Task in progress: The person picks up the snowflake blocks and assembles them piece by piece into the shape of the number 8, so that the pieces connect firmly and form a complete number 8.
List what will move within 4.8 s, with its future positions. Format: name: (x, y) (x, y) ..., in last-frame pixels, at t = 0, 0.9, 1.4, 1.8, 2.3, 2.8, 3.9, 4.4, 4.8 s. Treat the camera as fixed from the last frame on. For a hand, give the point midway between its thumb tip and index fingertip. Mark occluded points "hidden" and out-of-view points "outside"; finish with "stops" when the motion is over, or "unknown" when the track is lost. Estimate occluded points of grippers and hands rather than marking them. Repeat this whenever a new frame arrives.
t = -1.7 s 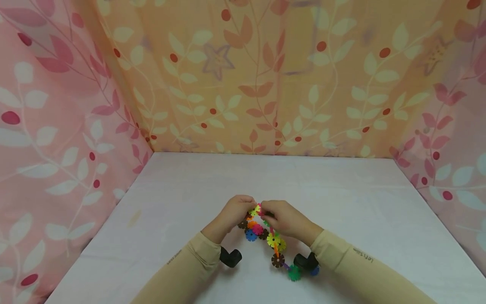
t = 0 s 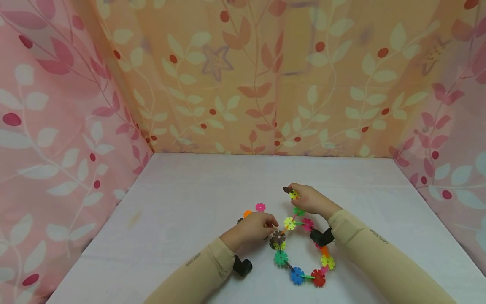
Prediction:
brown snowflake block: hidden (267, 216) (267, 189) (269, 189) (271, 191) (275, 191) (279, 190) stops
yellow snowflake block: (282, 245) (282, 245) (282, 245) (282, 245) (282, 245) (282, 245) (283, 228) (270, 193) (272, 192)
left hand: (277, 232) (266, 216) (265, 188) (267, 188) (269, 191) (278, 226) (279, 228) (267, 196) (269, 195)
right hand: (288, 198) (281, 197) (278, 196) (278, 197) (278, 198) (282, 199) (278, 193) stops

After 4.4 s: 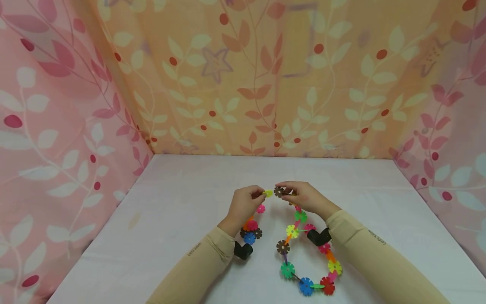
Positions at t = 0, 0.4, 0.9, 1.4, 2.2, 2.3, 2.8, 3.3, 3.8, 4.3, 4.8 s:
multicolored snowflake block assembly: (306, 248) (306, 248) (306, 249) (307, 250) (301, 251) (297, 249) (296, 250) stops
brown snowflake block: (279, 192) (279, 190) (279, 192) (282, 191) (299, 193) (299, 194) (301, 194) hidden hidden hidden hidden
yellow snowflake block: (269, 193) (270, 193) (272, 194) (273, 193) (290, 192) (292, 192) (292, 194) (293, 196) (291, 196) (287, 195) (287, 196)
pink snowflake block: (260, 209) (260, 209) (260, 209) (260, 209) (260, 209) (260, 209) (260, 208) (261, 209) (271, 196) (277, 194) (278, 195)
left hand: (266, 197) (268, 196) (270, 195) (271, 196) (281, 241) (276, 234) (259, 211) (259, 211) (271, 195) (275, 193) (275, 195)
right hand: (277, 194) (277, 193) (276, 194) (280, 196) (295, 198) (295, 198) (293, 199) (293, 199) (290, 199) (287, 199) (285, 200)

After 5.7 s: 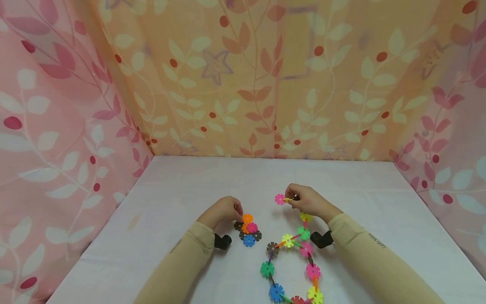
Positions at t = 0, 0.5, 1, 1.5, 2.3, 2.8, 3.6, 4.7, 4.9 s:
yellow snowflake block: (289, 199) (291, 200) (290, 200) (289, 198) (289, 198) (303, 198) hidden hidden hidden
pink snowflake block: (280, 199) (282, 199) (281, 198) (282, 197) (283, 197) (296, 196) (301, 197) hidden hidden
brown snowflake block: (238, 225) (241, 224) (265, 200) (273, 200) (275, 200) (288, 197) (293, 200) stops
pink snowflake block: (252, 227) (252, 227) (252, 227) (252, 227) (252, 227) (255, 225) (277, 203) (283, 204) (283, 203)
left hand: (242, 220) (239, 225) (262, 203) (272, 204) (269, 210) (255, 229) (275, 204) (282, 204) (282, 203)

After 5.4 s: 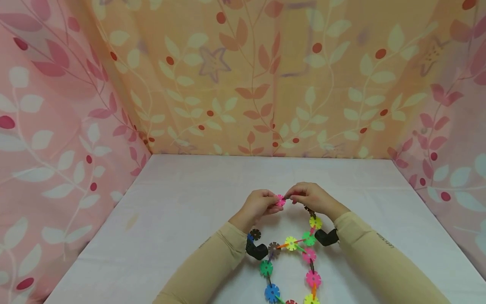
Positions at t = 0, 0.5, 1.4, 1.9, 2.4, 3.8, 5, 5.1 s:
brown snowflake block: (288, 198) (286, 199) (278, 198) (283, 190) (282, 190) (282, 193) stops
pink snowflake block: (280, 201) (277, 203) (269, 200) (260, 186) (273, 194) (273, 195) stops
blue snowflake block: (247, 240) (247, 240) (247, 240) (247, 240) (247, 240) (247, 240) (248, 236) (251, 224)
left hand: (278, 199) (279, 200) (270, 199) (262, 187) (270, 193) (249, 217) (247, 237) (252, 228)
right hand: (287, 199) (284, 202) (277, 200) (283, 192) (283, 192) (281, 195) stops

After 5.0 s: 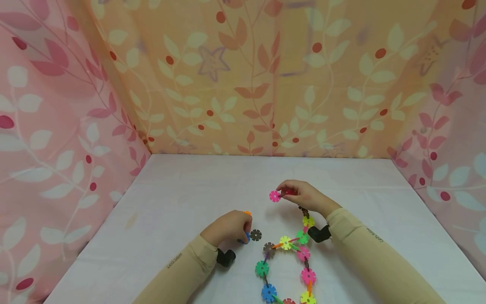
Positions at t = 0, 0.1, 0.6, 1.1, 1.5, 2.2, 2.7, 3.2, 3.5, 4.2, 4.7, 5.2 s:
blue snowflake block: (248, 236) (251, 224) (270, 204) (269, 200) (267, 198) (268, 197) (265, 197) (266, 195) (266, 196) hidden hidden hidden
left hand: (247, 237) (252, 228) (269, 209) (268, 203) (267, 200) (266, 202) (264, 202) (265, 198) (266, 198) (277, 197) stops

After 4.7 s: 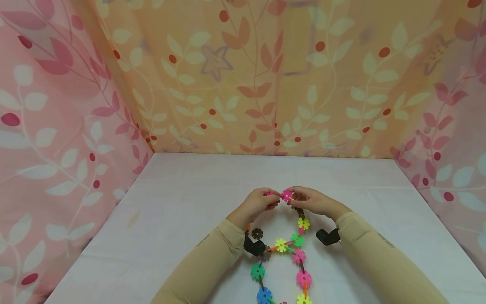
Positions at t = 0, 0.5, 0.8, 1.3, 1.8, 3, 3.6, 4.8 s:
multicolored snowflake block assembly: (286, 255) (286, 254) (286, 254) (291, 249) (297, 247) (296, 249) stops
pink snowflake block: (287, 196) (286, 194) (286, 195) (300, 193) (312, 193) hidden hidden hidden
brown snowflake block: (279, 195) (278, 194) (279, 193) (293, 193) (308, 191) hidden hidden hidden
pink snowflake block: (270, 194) (270, 192) (271, 193) (285, 193) (300, 192) (300, 192) stops
blue snowflake block: hidden hidden hidden (279, 200) (294, 198) stops
brown snowflake block: (257, 234) (257, 234) (257, 234) (257, 234) (258, 234) (286, 202) (286, 200) (284, 204)
left hand: (281, 199) (280, 198) (281, 196) (262, 212) (256, 237) (286, 201) (285, 200) (284, 205)
right hand: (286, 200) (286, 203) (281, 200) (294, 198) (304, 195) (292, 196) (291, 197) (291, 203)

